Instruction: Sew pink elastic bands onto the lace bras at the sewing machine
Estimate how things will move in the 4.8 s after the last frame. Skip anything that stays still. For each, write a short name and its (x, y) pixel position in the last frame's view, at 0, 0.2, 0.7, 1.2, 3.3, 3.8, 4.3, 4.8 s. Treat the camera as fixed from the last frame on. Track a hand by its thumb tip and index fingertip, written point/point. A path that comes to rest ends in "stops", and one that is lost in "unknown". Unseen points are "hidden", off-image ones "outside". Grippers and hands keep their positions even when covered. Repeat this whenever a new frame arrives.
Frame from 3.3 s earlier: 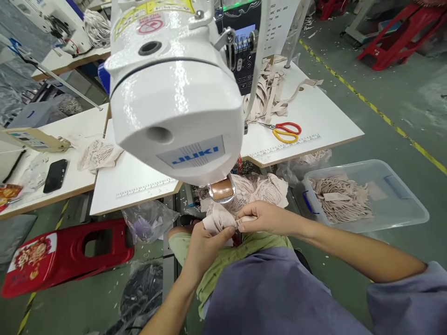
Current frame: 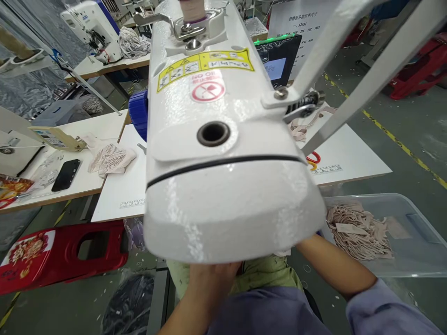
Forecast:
pale pink lace bra: hidden hidden (251, 244) (229, 237) hidden (235, 258) (218, 253) (215, 259)
red and yellow scissors: (312, 161) (312, 161) (312, 161) (312, 161) (312, 161) (299, 174) (266, 281) (269, 281)

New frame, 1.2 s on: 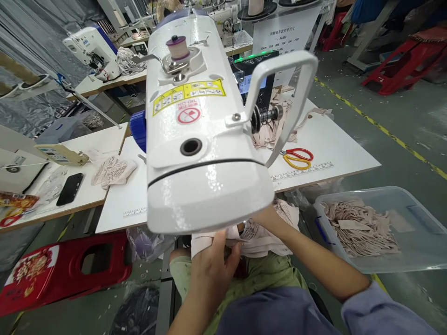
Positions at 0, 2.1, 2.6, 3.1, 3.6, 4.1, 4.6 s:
pale pink lace bra: (227, 237) hidden (234, 258) (219, 254) (215, 260) (215, 253) (214, 256)
red and yellow scissors: (296, 159) (296, 159) (292, 173) (265, 279) (266, 278) (241, 275) (285, 256)
right hand: (230, 192)/(230, 182) (284, 183)/(272, 183) (290, 169)/(293, 165) (277, 291)/(262, 268) (274, 282)/(259, 263) (251, 282)/(239, 259) (279, 245)/(271, 231)

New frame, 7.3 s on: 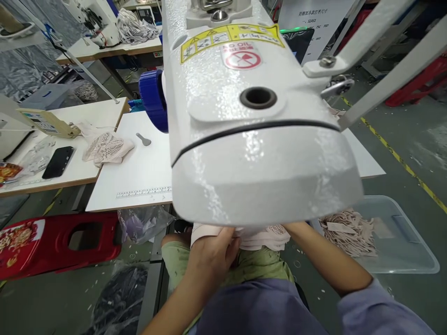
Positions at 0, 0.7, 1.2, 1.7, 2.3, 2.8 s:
pale pink lace bra: (223, 234) (240, 239) (223, 229) (229, 228) (237, 229) (273, 276)
left hand: (235, 236)/(236, 215) (235, 239)/(235, 212) (230, 242)/(230, 215) (236, 239)/(237, 213) (246, 251)/(228, 225) (264, 298)/(277, 266)

